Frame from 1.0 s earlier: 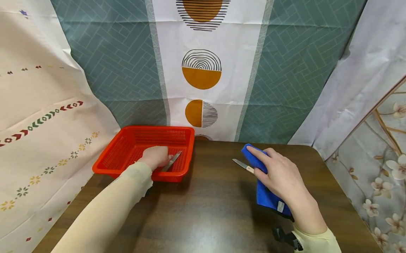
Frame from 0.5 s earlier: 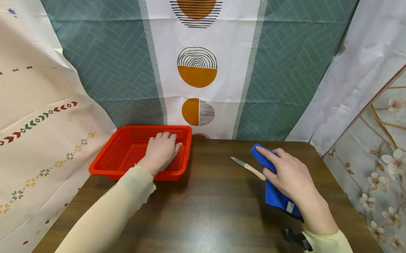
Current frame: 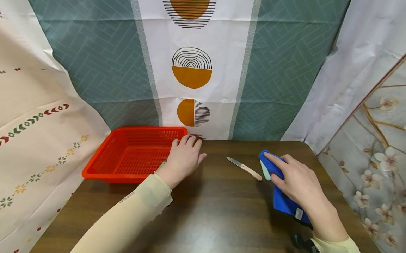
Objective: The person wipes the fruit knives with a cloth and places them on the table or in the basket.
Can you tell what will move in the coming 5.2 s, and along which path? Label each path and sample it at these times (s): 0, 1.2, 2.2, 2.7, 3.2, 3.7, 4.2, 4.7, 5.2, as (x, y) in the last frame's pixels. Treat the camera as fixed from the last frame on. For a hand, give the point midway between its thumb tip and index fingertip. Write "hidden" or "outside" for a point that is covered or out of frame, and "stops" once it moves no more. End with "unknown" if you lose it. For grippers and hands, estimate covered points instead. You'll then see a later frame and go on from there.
blue cloth: (281, 191) (292, 195) (296, 197) (294, 196) (288, 195) (281, 192) (275, 191) (270, 188) (267, 187)
cream-handled fruit knife: (245, 168) (245, 168) (244, 166) (238, 168) (230, 172) (220, 174) stops
left hand: (200, 149) (248, 177) (260, 183) (254, 185) (244, 190) (232, 192) (223, 187) (216, 179) (214, 179)
right hand: (267, 164) (279, 167) (283, 169) (281, 169) (275, 167) (267, 166) (261, 164) (258, 162) (254, 161)

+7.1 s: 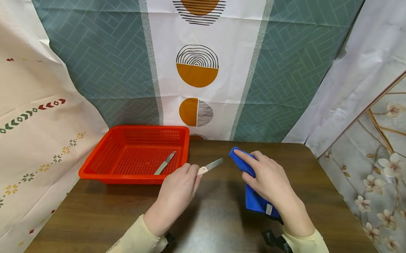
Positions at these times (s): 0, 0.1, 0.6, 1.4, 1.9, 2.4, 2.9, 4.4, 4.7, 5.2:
blue cloth: (253, 187) (251, 186) (236, 189) (230, 191) (235, 188) (240, 186) (245, 183) (231, 192) (234, 190) (239, 186)
right hand: (239, 161) (236, 161) (220, 164) (211, 170) (217, 166) (224, 162) (231, 158) (212, 171) (216, 167) (224, 161)

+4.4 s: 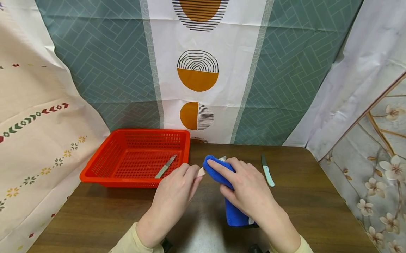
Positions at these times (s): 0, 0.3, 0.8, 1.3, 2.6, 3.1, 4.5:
blue cloth: (232, 195) (234, 192) (240, 188) (246, 184) (233, 193) (238, 189) (249, 183)
left hand: (199, 178) (199, 177) (198, 177) (198, 177) (198, 177) (198, 177) (192, 172)
right hand: (213, 173) (217, 170) (225, 164) (233, 160) (215, 171) (222, 165) (236, 157)

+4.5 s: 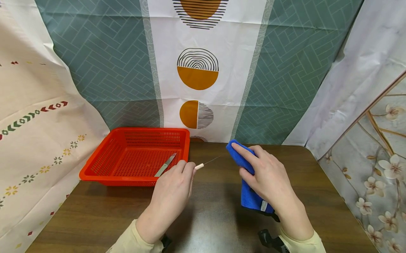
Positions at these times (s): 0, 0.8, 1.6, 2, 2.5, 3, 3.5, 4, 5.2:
blue cloth: (249, 181) (245, 182) (232, 191) (229, 193) (231, 191) (236, 187) (241, 184) (244, 182) (231, 191)
right hand: (236, 156) (232, 158) (214, 168) (209, 172) (214, 169) (221, 164) (227, 160) (230, 158) (214, 169)

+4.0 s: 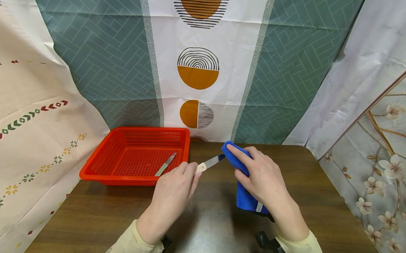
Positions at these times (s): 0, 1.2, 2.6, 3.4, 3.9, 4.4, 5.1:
blue cloth: (244, 181) (231, 190) (244, 181) (231, 191) (229, 192) (234, 190) (239, 186)
right hand: (231, 158) (214, 168) (232, 158) (214, 169) (211, 171) (217, 167) (225, 161)

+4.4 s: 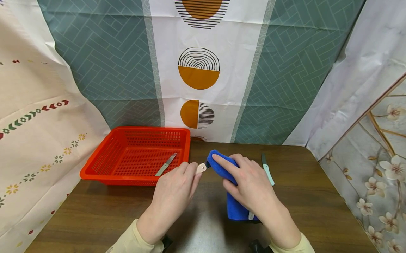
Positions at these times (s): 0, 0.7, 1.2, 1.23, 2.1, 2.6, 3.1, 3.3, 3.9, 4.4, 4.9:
blue cloth: (234, 190) (240, 187) (246, 182) (246, 182) (253, 183) (255, 186) (261, 190) (264, 191) (272, 193) (279, 195) (285, 196)
cream-handled fruit knife: (201, 168) (200, 168) (200, 167) (200, 167) (168, 159) (155, 157) (157, 158) (159, 159) (158, 165) (160, 165) (167, 164)
left hand: (196, 173) (194, 174) (194, 173) (193, 173) (158, 164) (149, 160) (151, 158) (152, 159) (152, 170) (153, 171) (164, 154)
right hand: (218, 167) (225, 161) (233, 158) (233, 158) (240, 158) (243, 161) (247, 164) (251, 165) (259, 166) (267, 167) (272, 168)

